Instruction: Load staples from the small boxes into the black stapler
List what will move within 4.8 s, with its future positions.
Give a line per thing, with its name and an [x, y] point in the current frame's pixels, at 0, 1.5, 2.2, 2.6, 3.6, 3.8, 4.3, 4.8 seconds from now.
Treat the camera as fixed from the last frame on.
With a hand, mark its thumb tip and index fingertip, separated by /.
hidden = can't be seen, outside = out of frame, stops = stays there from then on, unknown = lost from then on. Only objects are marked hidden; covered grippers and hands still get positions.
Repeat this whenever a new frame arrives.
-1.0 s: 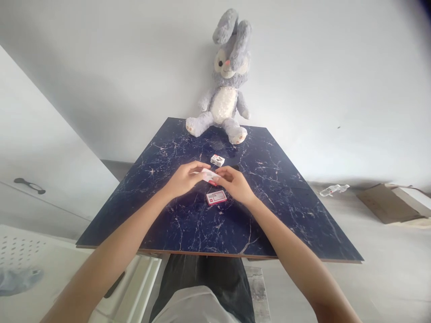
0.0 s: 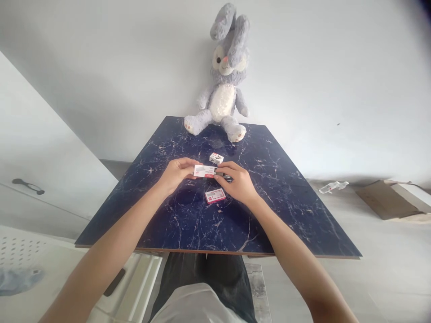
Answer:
black stapler with orange tip: [226, 177] hidden [225, 171] [222, 169] stops
left hand: [200, 168]/[200, 166] [202, 168]/[205, 166] [212, 178]/[215, 169] [208, 174]/[211, 164] [204, 172]/[207, 162] stops
right hand: [218, 175]/[214, 172] [223, 166]/[221, 169] [247, 168]/[245, 161] [232, 177]/[231, 172] [249, 167]/[249, 166] [240, 165]/[244, 164] stops

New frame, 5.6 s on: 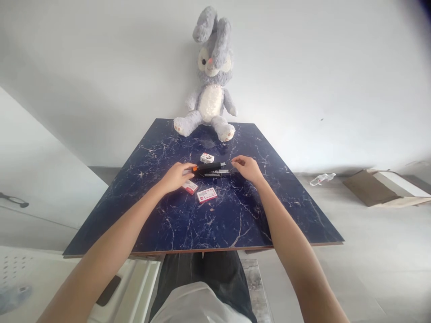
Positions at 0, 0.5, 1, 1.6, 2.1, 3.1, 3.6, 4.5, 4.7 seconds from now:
silver strip of staples: [224, 164] [224, 164] [224, 164] [222, 172] [221, 170] [220, 172] [214, 171] [221, 170] [221, 171]
left hand: [193, 174]/[196, 166] [190, 174]/[193, 167] [191, 173]/[193, 166] [190, 173]/[193, 166] [191, 174]/[193, 166] [192, 174]/[193, 166] [207, 180]/[210, 172] [194, 168]/[196, 166] [193, 169]/[196, 166]
right hand: [233, 164]/[231, 163] [228, 156]/[224, 157] [226, 167]/[223, 164] [222, 175]/[219, 169] [222, 172]/[219, 169] [224, 171]/[223, 175] [215, 171]/[213, 169] [224, 170]/[220, 171] [224, 171]/[219, 171]

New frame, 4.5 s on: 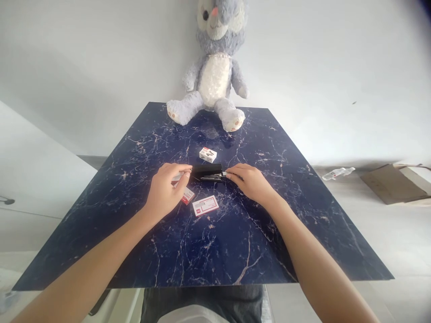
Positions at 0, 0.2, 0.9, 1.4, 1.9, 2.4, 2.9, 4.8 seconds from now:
black stapler with orange tip: [207, 172] [206, 172] [205, 173] [205, 173] [207, 174] [217, 177] stops
red and white staple box: [177, 178] [177, 178] hidden hidden hidden [178, 182] [188, 193] [207, 196]
red and white staple box: [188, 196] [188, 196] [188, 196] [188, 196] [188, 196] [188, 196] [184, 201] [210, 197]
red and white staple box: [205, 205] [205, 205] [205, 205] [205, 205] [205, 205] [205, 205] [205, 213] [209, 182]
left hand: [187, 173]/[191, 169] [187, 173]/[191, 169] [188, 180]/[190, 166] [188, 179]/[190, 167] [191, 183]/[193, 164] [191, 186]/[194, 172] [185, 207]/[195, 183] [202, 185]/[200, 164]
right hand: [229, 174]/[223, 174] [229, 174]/[223, 174] [231, 178]/[224, 174] [229, 177]/[225, 177] [222, 185]/[228, 157] [237, 180]/[234, 175] [210, 226]/[199, 218] [221, 175]/[214, 166]

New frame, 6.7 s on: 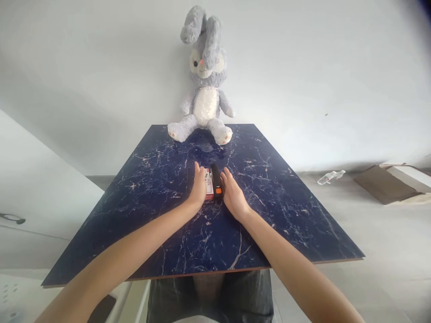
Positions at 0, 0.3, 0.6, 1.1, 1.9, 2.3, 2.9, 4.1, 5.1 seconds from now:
black stapler with orange tip: [216, 180] [217, 181] [229, 173] [273, 162] [273, 162] [273, 162] [273, 162] [273, 162] hidden
red and white staple box: hidden [208, 196] [221, 189] [265, 172] [265, 172] [265, 172] [265, 172] [265, 172] [227, 169]
red and white staple box: hidden [208, 199] [220, 192] [265, 175] [265, 175] [265, 175] [265, 175] [265, 175] [228, 173]
red and white staple box: hidden [207, 186] [220, 180] [266, 165] [266, 165] [266, 165] [266, 165] [266, 165] [227, 165]
small white box with black print: hidden [205, 173] [218, 169] [255, 159] [255, 159] [255, 159] [255, 159] [255, 159] [216, 157]
right hand: [229, 173]/[224, 166] [220, 183]/[223, 169] [230, 176]/[227, 170] [310, 157]/[299, 155] [287, 154]/[286, 151] unknown

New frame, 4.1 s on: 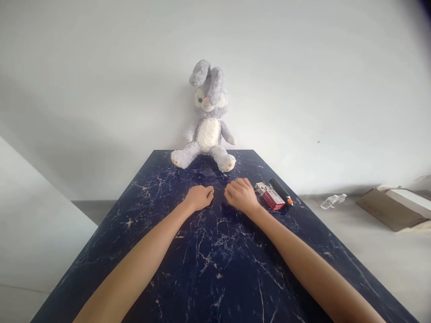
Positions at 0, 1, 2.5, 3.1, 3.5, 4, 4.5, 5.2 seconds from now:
black stapler with orange tip: [281, 194] hidden [173, 185] [165, 187] stops
red and white staple box: [274, 204] [234, 201] hidden hidden hidden [156, 189] [154, 189] [185, 190]
red and white staple box: [275, 207] [235, 205] hidden hidden hidden [151, 192] stops
red and white staple box: [274, 197] [235, 197] [165, 185] [156, 186] [154, 185] [143, 185] [142, 188] [141, 192]
small white box with black print: [261, 188] [222, 187] [167, 179] [158, 182] stops
left hand: [210, 193]/[212, 195] [209, 187]/[211, 191] [165, 186]/[164, 179] [157, 184]/[156, 184] [153, 183]/[153, 182] [143, 187]/[142, 184] [154, 190]/[157, 188] [183, 195]/[186, 185]
right hand: [227, 190]/[229, 192] [225, 196]/[224, 179] [182, 188]/[178, 186] [168, 207]/[168, 186] [171, 202]/[170, 185] [173, 201]/[170, 190] [179, 193]/[175, 187] [190, 183]/[190, 183]

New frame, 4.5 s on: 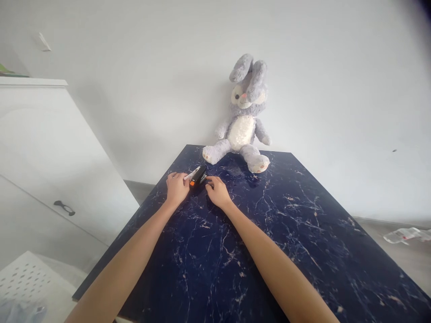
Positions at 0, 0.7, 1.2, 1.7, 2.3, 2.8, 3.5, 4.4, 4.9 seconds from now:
red and white staple box: [187, 178] [215, 184] [215, 183] [216, 185] [210, 188] [189, 177] [190, 185] [198, 187] [199, 189]
left hand: [187, 179]/[189, 178] [214, 187]/[216, 179] [212, 186]/[215, 178] [213, 188]/[215, 180] [204, 179]/[205, 174] [188, 182]/[192, 178] [192, 187]/[193, 175] [200, 189]/[196, 183] [198, 193]/[196, 191]
right hand: [209, 186]/[206, 179] [221, 177]/[220, 178] [219, 178]/[219, 176] [220, 179]/[221, 179] [214, 186]/[219, 190] [209, 180]/[209, 168] [218, 187]/[216, 177] [227, 187]/[223, 182] [233, 183]/[231, 183]

